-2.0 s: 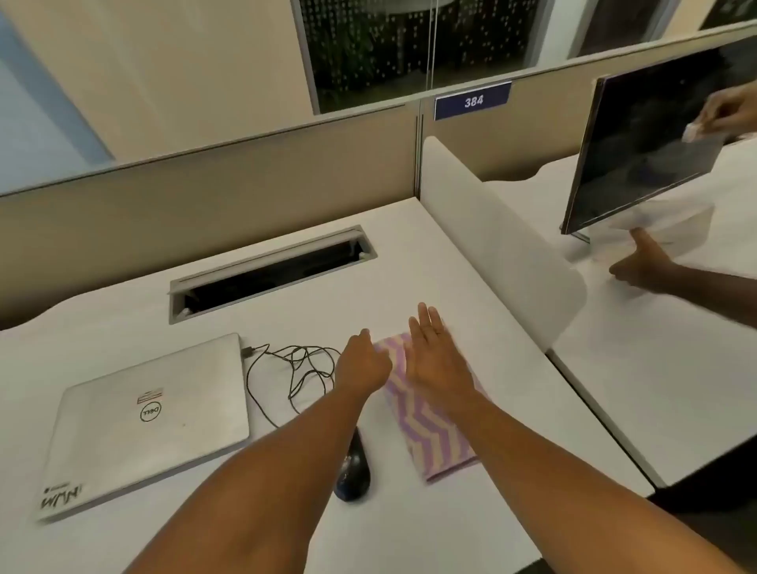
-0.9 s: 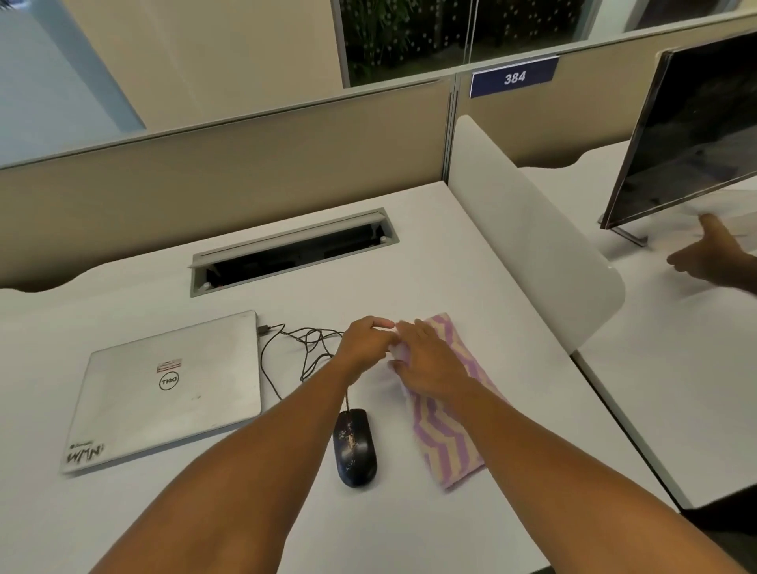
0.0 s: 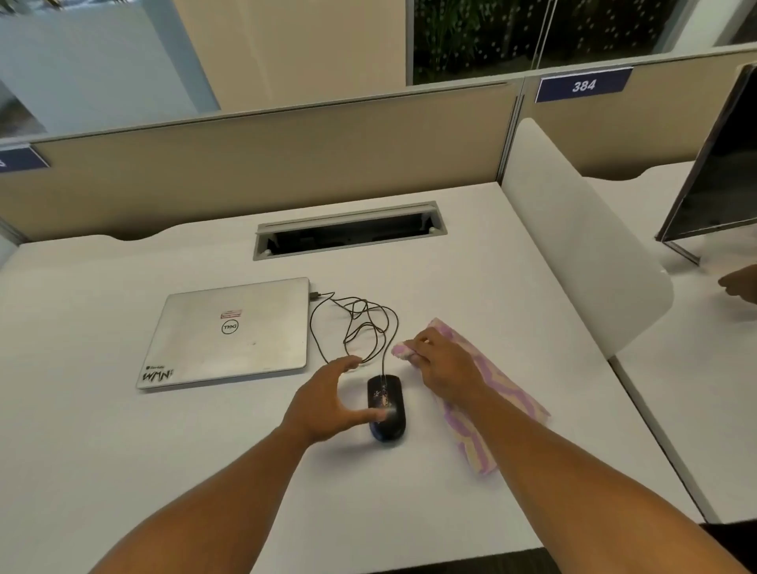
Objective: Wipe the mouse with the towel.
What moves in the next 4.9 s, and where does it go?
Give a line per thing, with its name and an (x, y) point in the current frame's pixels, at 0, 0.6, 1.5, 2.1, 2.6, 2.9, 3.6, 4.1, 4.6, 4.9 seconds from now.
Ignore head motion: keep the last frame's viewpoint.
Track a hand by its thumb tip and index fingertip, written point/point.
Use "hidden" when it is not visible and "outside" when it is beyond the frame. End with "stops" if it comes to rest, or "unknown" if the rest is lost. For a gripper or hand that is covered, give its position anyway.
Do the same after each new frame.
pink and yellow zigzag towel: (475, 394) (468, 398) (470, 404) (453, 404) (450, 405) (444, 408) (437, 411) (435, 411) (434, 413) (436, 418)
left hand: (386, 414)/(362, 358) (390, 454)/(358, 373) (394, 447)/(369, 373) stops
right hand: (413, 353)/(406, 346) (400, 366)/(392, 356) (390, 380)/(383, 375) (383, 383)/(381, 384) (390, 383)/(381, 383) (378, 376)/(371, 380) (370, 393)/(370, 389) (373, 385)/(365, 386) (364, 399)/(365, 402) (373, 421)/(366, 421)

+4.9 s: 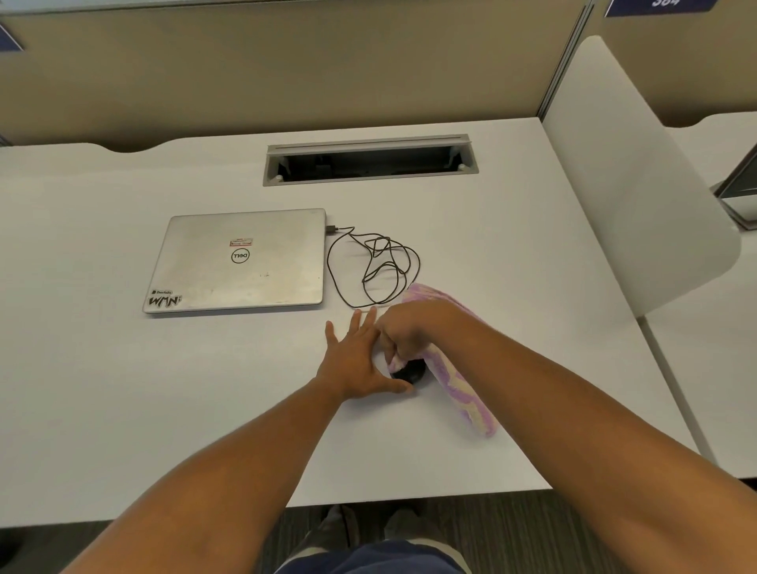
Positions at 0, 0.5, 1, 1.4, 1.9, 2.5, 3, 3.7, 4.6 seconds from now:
pink and yellow zigzag towel: (459, 363) (462, 358) (467, 360) (468, 359) (462, 358) (460, 360) (462, 367) (472, 373) (477, 377)
right hand: (394, 362)/(385, 361) (397, 325)/(390, 321) (412, 322)/(403, 316) (418, 316)/(408, 314) (400, 313)/(401, 313) (392, 323)/(390, 325) (405, 330)/(397, 332) (420, 329)/(414, 322) (416, 333)/(409, 324)

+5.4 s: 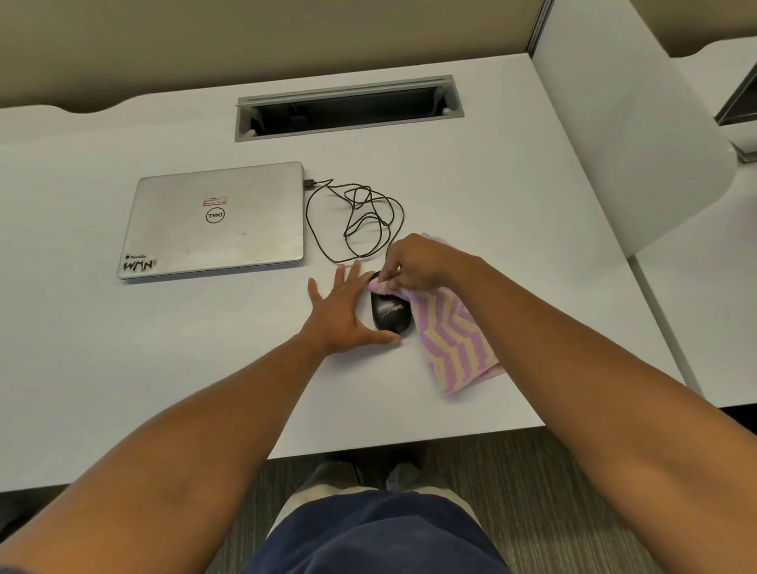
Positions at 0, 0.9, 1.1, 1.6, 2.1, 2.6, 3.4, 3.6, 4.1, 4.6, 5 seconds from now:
pink and yellow zigzag towel: (453, 322) (445, 324) (452, 322) (449, 322) (478, 313) (468, 313) (458, 315) (460, 314) (477, 317) (462, 320) (473, 322)
right hand: (386, 285)/(378, 281) (377, 313)/(370, 312) (389, 309)/(378, 311) (388, 322)/(372, 320) (410, 318)/(402, 313) (402, 325)/(389, 324) (381, 311)/(374, 306) (378, 324)/(372, 326) (403, 332)/(399, 332) (382, 315)/(372, 315) (411, 318)/(397, 319)

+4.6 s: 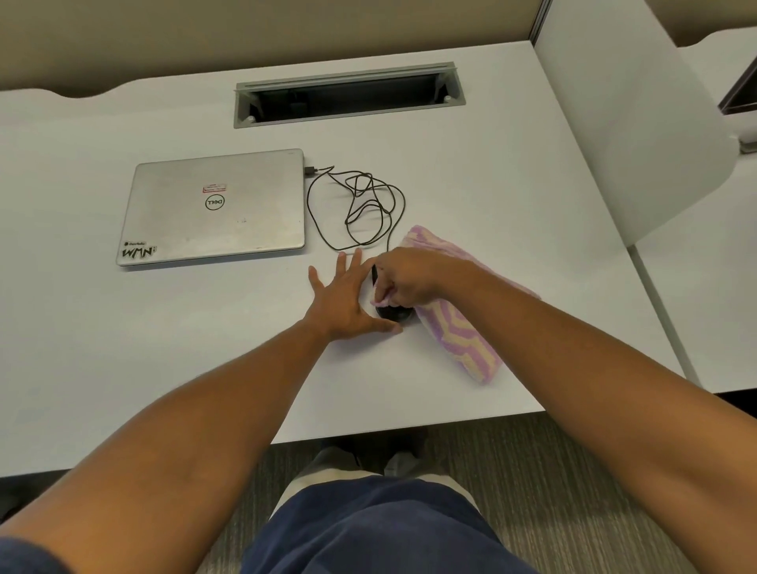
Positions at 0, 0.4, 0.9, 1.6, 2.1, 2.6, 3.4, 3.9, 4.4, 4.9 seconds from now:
pink and yellow zigzag towel: (464, 307) (475, 308) (475, 306) (482, 314) (486, 316) (478, 305) (473, 302) (469, 302) (464, 307) (454, 300)
left hand: (401, 329)/(378, 254) (401, 330)/(374, 256) (394, 294)/(374, 255) (392, 293)/(374, 256) (392, 293)/(374, 255) (394, 294)/(374, 256) (395, 295)/(375, 257) (401, 327)/(374, 255) stops
right hand: (384, 301)/(374, 302) (413, 305)/(399, 306) (408, 296)/(401, 287) (404, 327)/(399, 325) (413, 318)/(400, 315) (409, 287)/(403, 279) (404, 280)/(390, 276) (397, 277)/(389, 275) (381, 293)/(379, 287) (374, 287)/(372, 290)

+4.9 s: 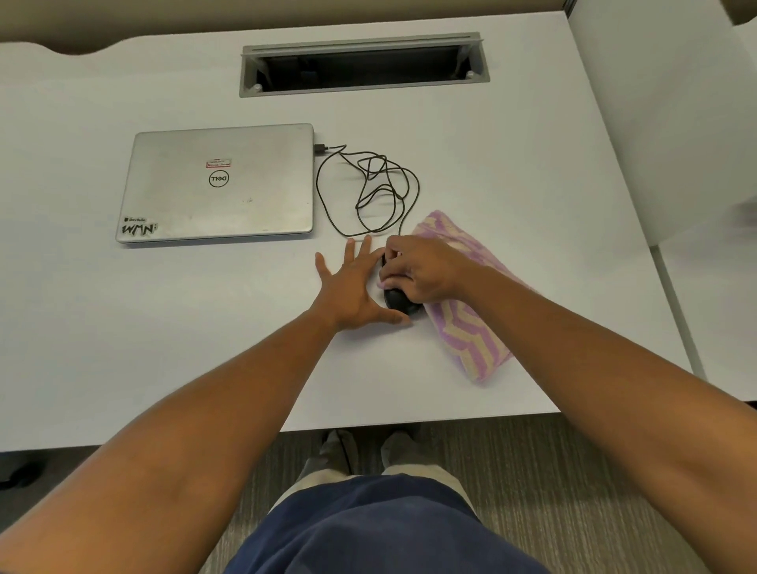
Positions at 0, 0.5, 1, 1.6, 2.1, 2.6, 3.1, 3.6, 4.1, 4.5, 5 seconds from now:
pink and yellow zigzag towel: (467, 297) (459, 294) (461, 292) (455, 293) (450, 292) (461, 289) (462, 295) (463, 291) (452, 286) (464, 289) (465, 300)
right hand: (384, 279)/(381, 282) (384, 252)/(386, 255) (387, 250)/(389, 250) (384, 272)/(377, 272) (376, 276)/(374, 271) (395, 247)/(400, 245) (386, 260)/(390, 257) (391, 255)/(394, 251) (384, 243)/(386, 240) (410, 236)/(411, 237) (399, 264)/(397, 262)

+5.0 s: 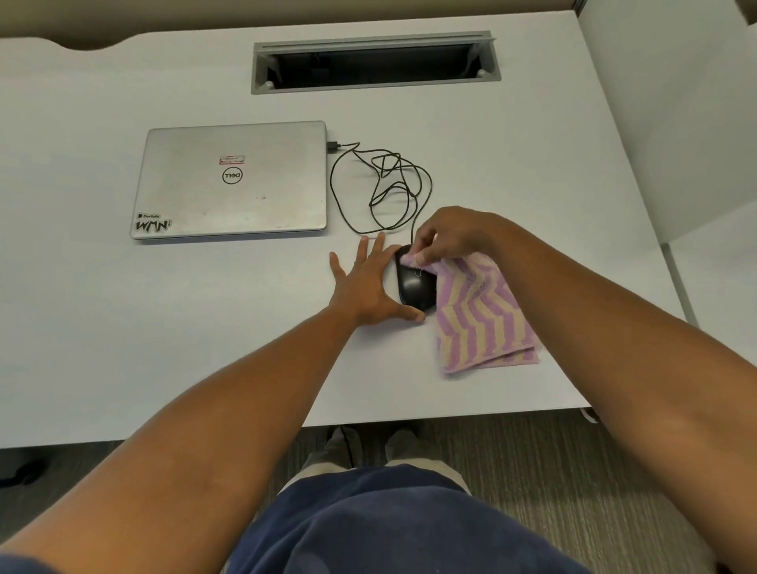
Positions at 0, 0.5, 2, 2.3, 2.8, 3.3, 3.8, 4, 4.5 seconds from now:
right hand: (415, 261)/(412, 259) (425, 271)/(421, 269) (403, 271)/(403, 266) (416, 263)/(418, 259) (421, 256)/(424, 253) (406, 262)/(406, 258) (410, 239)/(416, 237) (414, 252)/(415, 247) (417, 237)/(423, 238)

